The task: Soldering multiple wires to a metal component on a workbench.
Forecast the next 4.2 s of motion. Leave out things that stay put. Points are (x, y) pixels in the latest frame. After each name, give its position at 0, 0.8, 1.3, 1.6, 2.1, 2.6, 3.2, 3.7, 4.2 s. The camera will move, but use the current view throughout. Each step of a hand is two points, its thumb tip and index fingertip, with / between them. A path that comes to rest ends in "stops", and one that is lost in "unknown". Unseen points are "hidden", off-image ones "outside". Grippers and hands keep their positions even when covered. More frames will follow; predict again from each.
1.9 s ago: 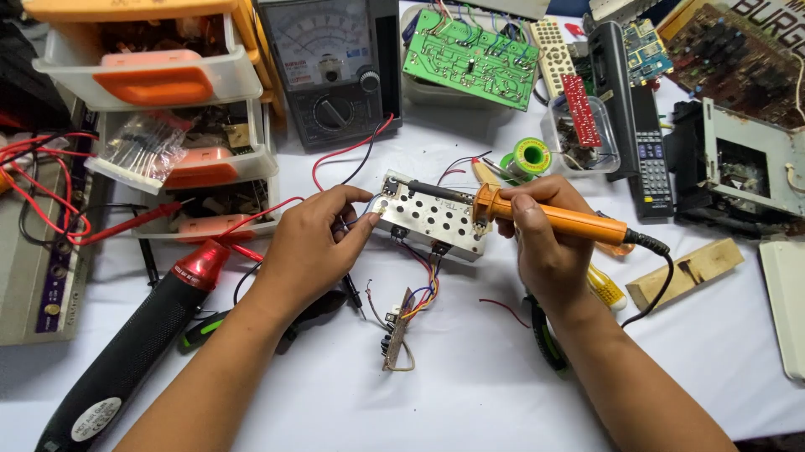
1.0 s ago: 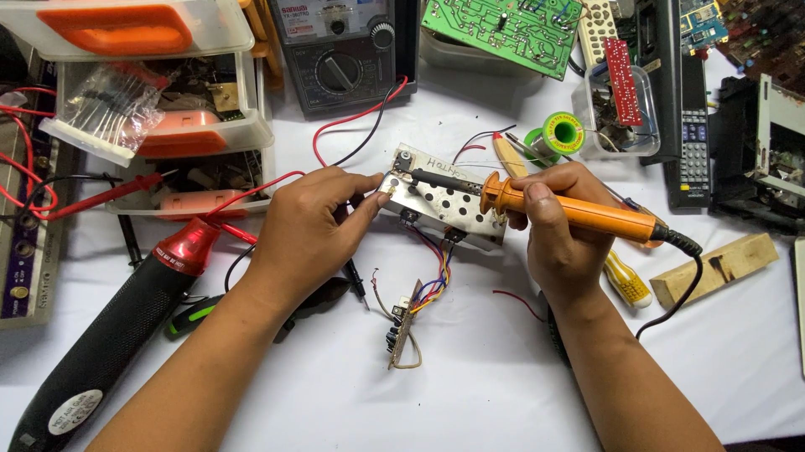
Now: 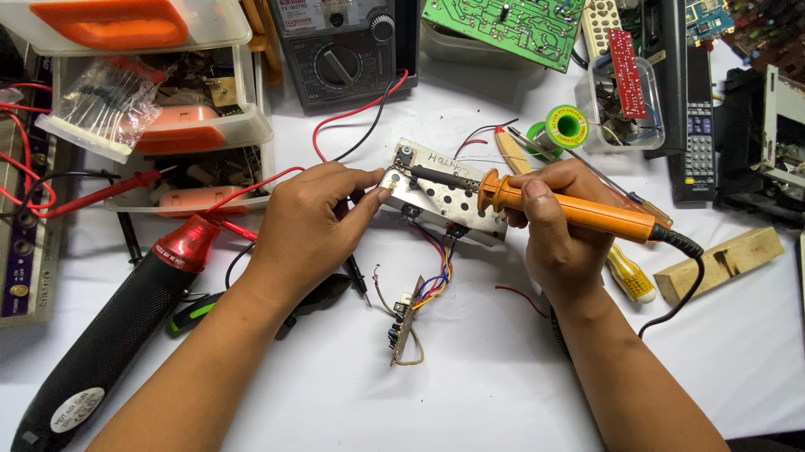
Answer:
right hand: (542, 181)/(521, 183) (544, 179)/(520, 185) (548, 166)/(523, 178) (543, 168)/(517, 180) (544, 177)/(520, 188) (543, 174)/(520, 183) (543, 179)/(521, 189) (540, 185)/(517, 193) (542, 186)/(518, 193)

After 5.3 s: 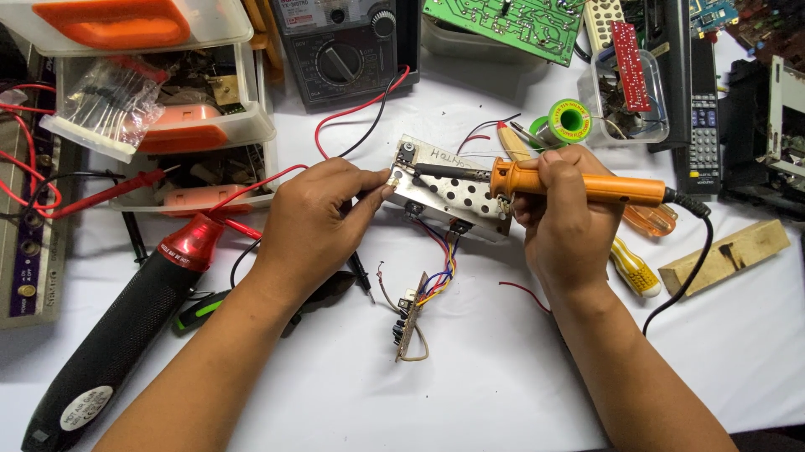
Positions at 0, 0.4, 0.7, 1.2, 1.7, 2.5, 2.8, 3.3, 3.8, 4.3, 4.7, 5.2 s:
orange soldering iron: (541, 182) (535, 201) (542, 183) (535, 199) (529, 217) (597, 179) (707, 169) outside outside outside (755, 217) (734, 224)
perforated metal heat sink: (448, 190) (448, 190) (448, 190) (448, 190) (448, 190) (448, 190) (448, 190) (448, 190) (448, 190) (448, 190) (458, 191) (466, 200)
left hand: (385, 186)/(391, 175) (383, 187)/(392, 178) (383, 187)/(392, 178) (383, 187)/(392, 178) (385, 187)/(394, 178) (345, 160)/(333, 164) (329, 157)/(332, 153) (615, 134)/(614, 139) (553, 7)/(513, 23) (408, 212)/(404, 112) (399, 214)/(420, 105) (396, 218)/(427, 115)
right hand: (548, 157)/(527, 175) (545, 176)/(524, 185) (550, 160)/(524, 176) (542, 175)/(521, 183) (526, 192)/(510, 198) (620, 156)/(586, 173) (733, 157)/(705, 172) outside outside outside (778, 203)/(750, 216) (760, 212)/(726, 214)

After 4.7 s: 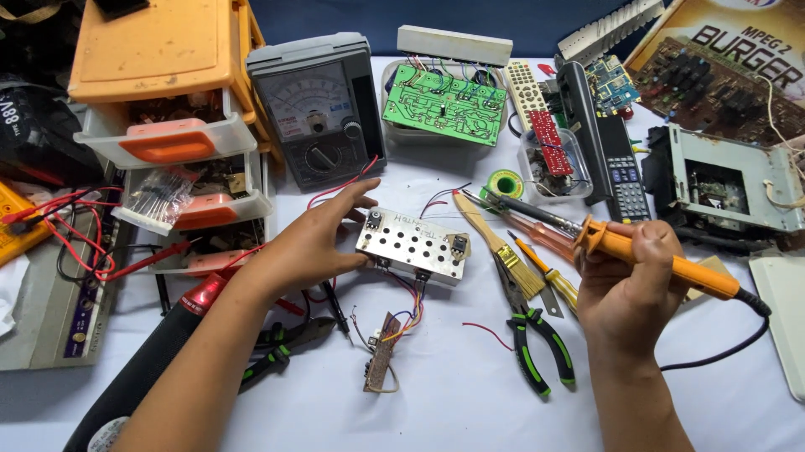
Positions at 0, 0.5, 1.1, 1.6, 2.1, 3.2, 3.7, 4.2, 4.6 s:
orange soldering iron: (629, 249) (623, 256) (616, 259) (614, 255) (612, 244) (644, 248) (649, 249) (682, 259) (676, 260)
left hand: (366, 266)/(378, 182) (362, 268)/(379, 189) (367, 272)/(376, 190) (370, 267)/(376, 193) (289, 254)/(281, 234) (302, 301)/(296, 283) (325, 224)/(345, 207) (451, 212)/(456, 213) (437, 202)/(443, 198)
right hand: (641, 236)/(625, 248) (638, 245)/(616, 248) (632, 248)/(615, 251) (630, 245)/(611, 251) (627, 237)/(614, 239) (657, 239)/(640, 237) (669, 239)/(646, 236) (713, 255)/(683, 243) (705, 254)/(675, 242)

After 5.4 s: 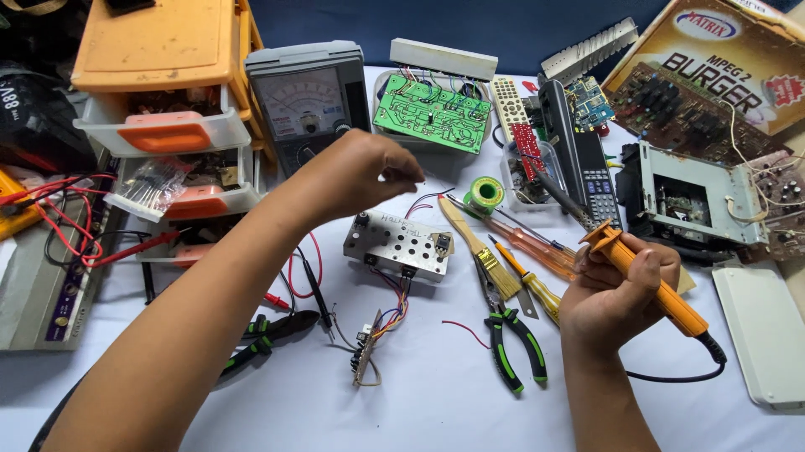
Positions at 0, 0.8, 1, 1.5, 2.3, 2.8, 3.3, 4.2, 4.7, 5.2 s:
orange soldering iron: (626, 261) (655, 265) (624, 264) (568, 266) (487, 247) (474, 255) (468, 257) (462, 256) stops
green spool of solder wire: (483, 196) (467, 187) (452, 183) (424, 183) stops
left hand: (415, 188)/(426, 180) (445, 126)/(448, 131) (405, 145)/(404, 141) (342, 205)/(334, 197) (333, 206)/(337, 199) (338, 216)/(338, 210) (341, 223)/(342, 218) (343, 225)/(341, 223) (342, 224)/(339, 220) (336, 223)/(337, 222)
right hand: (648, 255)/(625, 246) (688, 263)/(659, 257) (647, 258)/(626, 251) (586, 260)/(571, 254) (493, 238)/(477, 238) (478, 248)/(467, 244) (471, 247)/(461, 247) (462, 247)/(452, 243) stops

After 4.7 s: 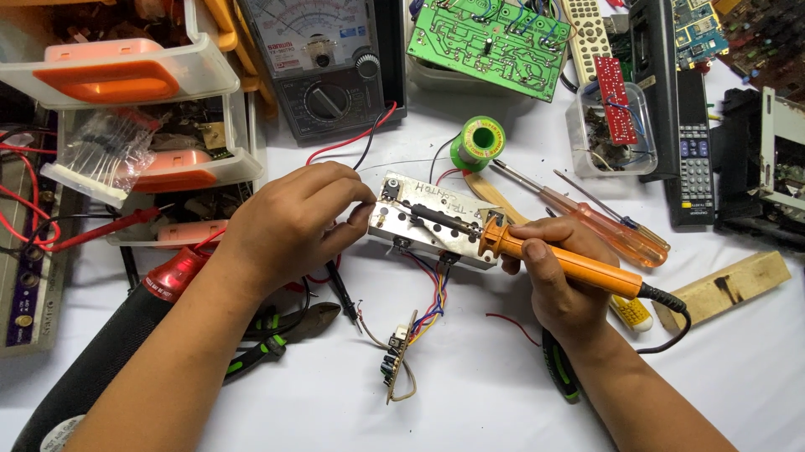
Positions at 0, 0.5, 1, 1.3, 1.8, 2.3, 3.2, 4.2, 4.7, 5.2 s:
left hand: (369, 204)/(367, 201) (360, 202)/(363, 203) (360, 202)/(360, 206) (360, 202)/(360, 206) (361, 204)/(361, 208) (362, 207)/(362, 209) (361, 205)/(360, 208) (359, 205)/(359, 207) (359, 200)/(361, 203) (355, 193)/(360, 194)

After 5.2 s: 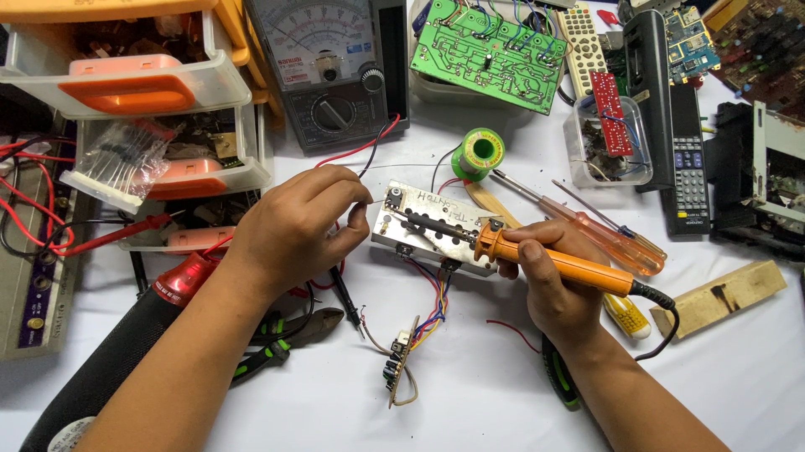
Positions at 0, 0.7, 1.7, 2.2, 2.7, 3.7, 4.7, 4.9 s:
orange soldering iron: (522, 254) (521, 253) (515, 256) (512, 258) (510, 263) (509, 263) (558, 248) (650, 233)
right hand: (533, 245)/(508, 236) (534, 244)/(509, 235) (523, 244)/(501, 239) (521, 248)/(499, 241) (517, 253)/(498, 243) (513, 253)/(498, 244) (584, 235)/(548, 233) (685, 222)/(649, 220)

